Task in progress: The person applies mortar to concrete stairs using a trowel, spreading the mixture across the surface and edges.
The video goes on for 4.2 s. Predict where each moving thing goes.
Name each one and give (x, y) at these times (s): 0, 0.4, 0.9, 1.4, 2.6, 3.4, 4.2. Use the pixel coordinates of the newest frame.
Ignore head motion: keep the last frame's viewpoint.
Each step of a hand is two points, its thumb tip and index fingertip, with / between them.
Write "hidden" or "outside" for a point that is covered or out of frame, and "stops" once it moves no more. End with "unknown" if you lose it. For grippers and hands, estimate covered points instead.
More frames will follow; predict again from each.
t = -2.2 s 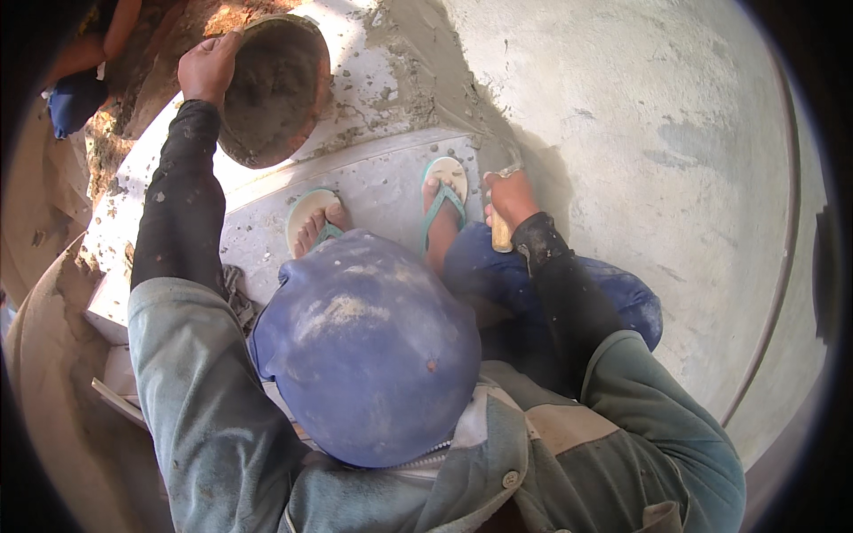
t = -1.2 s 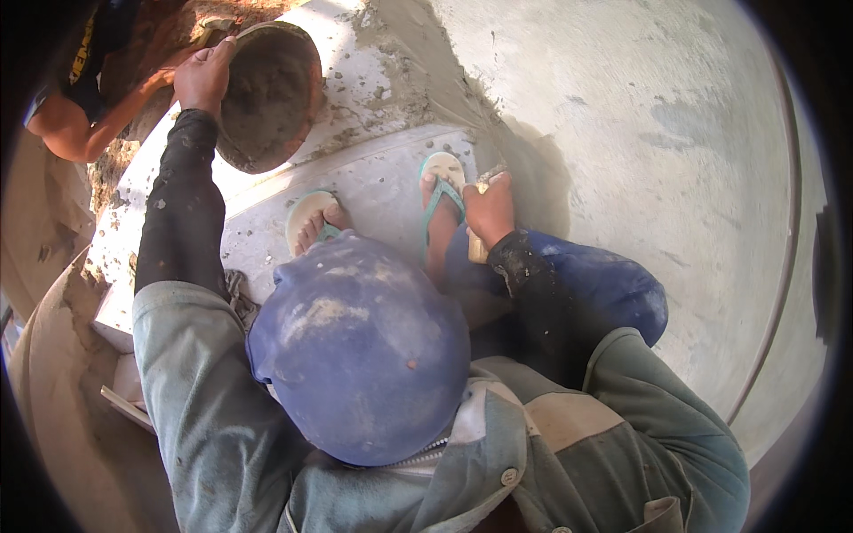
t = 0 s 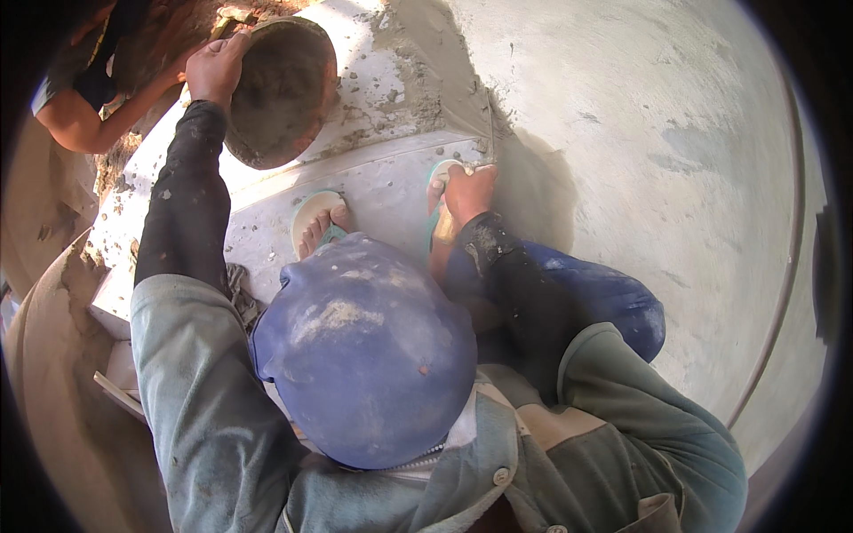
wooden-handled trowel: (472, 168) (473, 149) (477, 147) (469, 146) (477, 173) (484, 159) (318, 101)
left hand: (245, 33)/(241, 48) (243, 35)/(236, 54) (241, 36)/(234, 56) (250, 33)/(241, 56) (246, 31)/(235, 59) (246, 34)/(239, 59) (194, 70)/(196, 99)
right hand: (454, 166)/(472, 170) (453, 147)/(469, 154) (454, 143)/(460, 152) (453, 147)/(463, 152) (464, 170)/(480, 172) (468, 160)/(481, 163) (320, 136)/(325, 138)

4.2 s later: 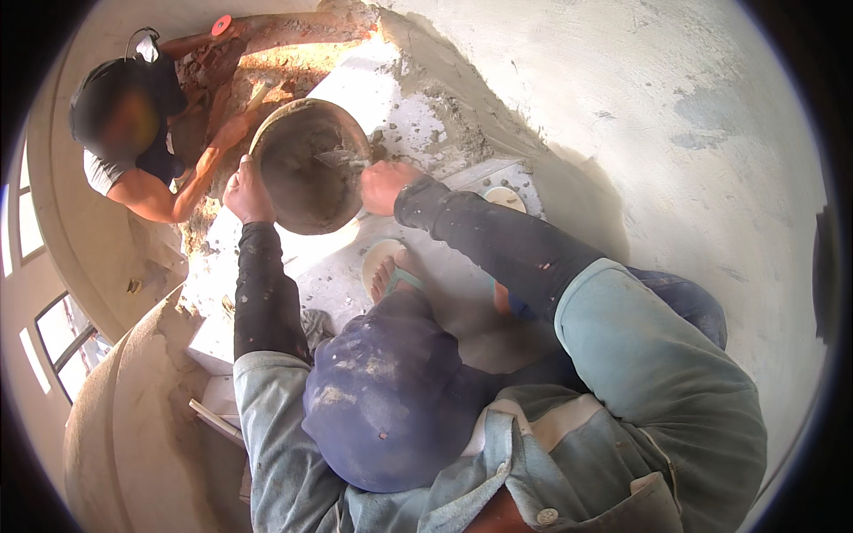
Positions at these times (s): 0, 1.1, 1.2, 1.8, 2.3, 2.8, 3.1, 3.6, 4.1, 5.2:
wooden-handled trowel: (357, 163) (514, 200) (495, 208) (513, 188) (527, 178) (536, 180) (504, 170) (521, 170) (510, 155) (497, 106)
round mortar basin: (311, 167) (275, 198) stops
left hand: (242, 158)/(251, 181) (291, 341)/(281, 339) (314, 374)/(300, 372) (320, 390)/(315, 392) (323, 392)/(317, 394) (322, 392)/(319, 394) (321, 393)/(319, 396) (324, 396)/(321, 398) stops
right hand: (367, 194)/(373, 194) (518, 211)/(526, 217) (499, 230)/(507, 232) (503, 189)/(504, 192) (516, 176)/(523, 178) (523, 189)/(538, 180) (499, 171)/(509, 164) (508, 181)/(514, 182) (505, 156)/(511, 159) (486, 108)/(493, 113)

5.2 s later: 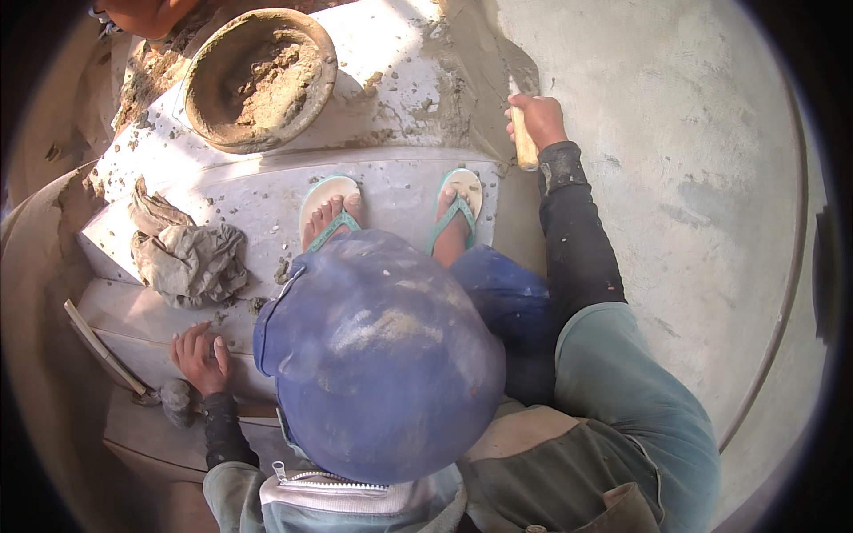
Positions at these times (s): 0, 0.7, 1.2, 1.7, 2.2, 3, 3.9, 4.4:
wooden-handled trowel: (516, 107) (486, 114) (486, 74) (494, 47) (485, 126) (474, 30) (446, 58) (448, 32)
right hand: (505, 103)/(506, 111) (476, 113)/(483, 115) (475, 67)/(479, 72) (489, 36)/(486, 43) (478, 121)/(489, 126) (464, 24)/(470, 31) (437, 59)/(451, 60) (436, 35)/(447, 41)

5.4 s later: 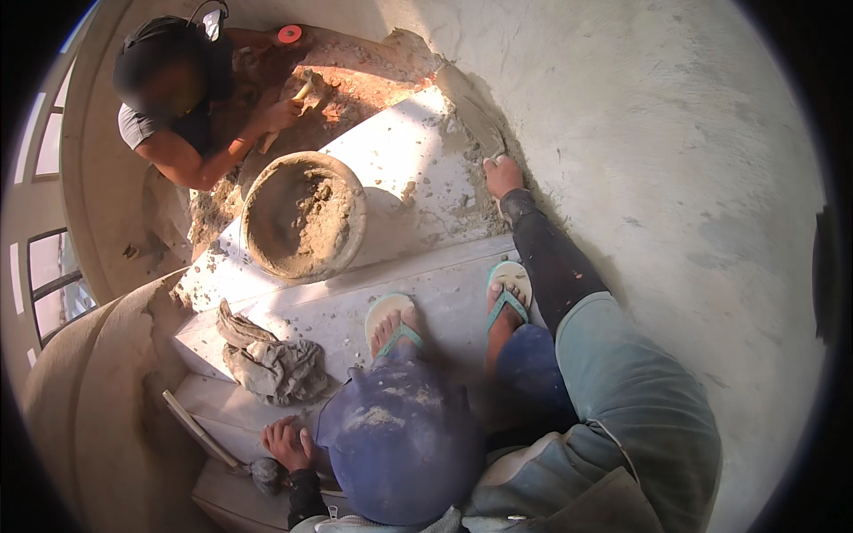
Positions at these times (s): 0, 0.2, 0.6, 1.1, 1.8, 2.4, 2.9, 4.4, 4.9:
wooden-handled trowel: (500, 153) (512, 154) (533, 123) (491, 84) (540, 145) (534, 144) (545, 207) (536, 194) (544, 242)
right hand: (484, 160)/(496, 159) (499, 157)/(507, 161) (528, 152)/(536, 141) (510, 84)/(515, 80) (536, 115)/(545, 105) (538, 125)/(538, 119) (564, 219)/(576, 218) (530, 181)/(537, 186) (537, 243)/(541, 249)

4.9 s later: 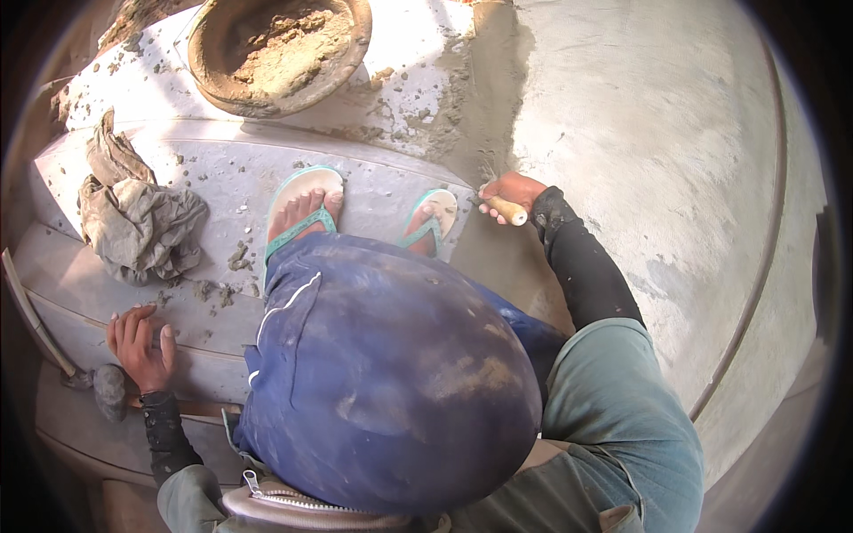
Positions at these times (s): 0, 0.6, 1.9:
wooden-handled trowel: (489, 193) (494, 148) (512, 41)
right hand: (483, 191)/(481, 198) (487, 140)/(489, 145) (510, 33)/(511, 38)

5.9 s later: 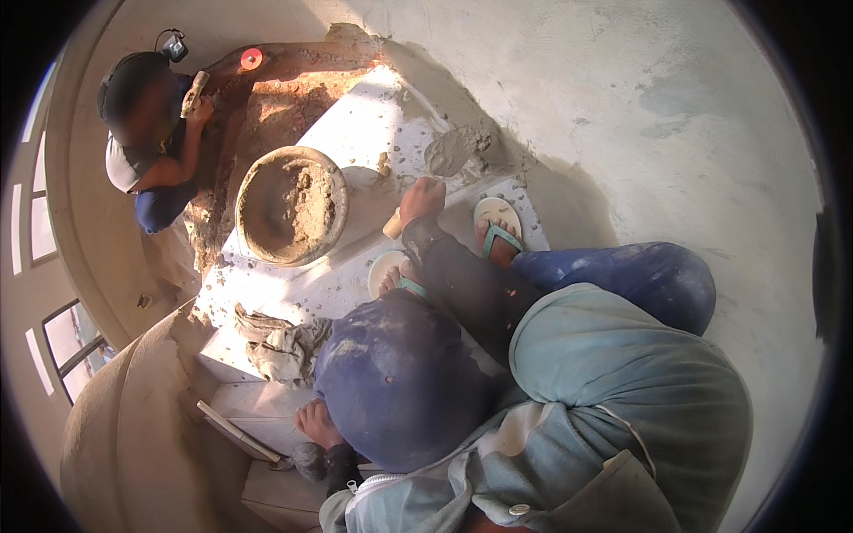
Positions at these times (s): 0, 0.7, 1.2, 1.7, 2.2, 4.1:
wooden-handled trowel: (437, 171) (385, 161) (457, 120) (484, 152) (447, 124) (494, 159)
right hand: (416, 183)/(421, 182) (404, 193)/(411, 168) (475, 121)/(479, 117) (477, 137)/(487, 134) (459, 133)/(464, 134) (490, 143)/(495, 138)

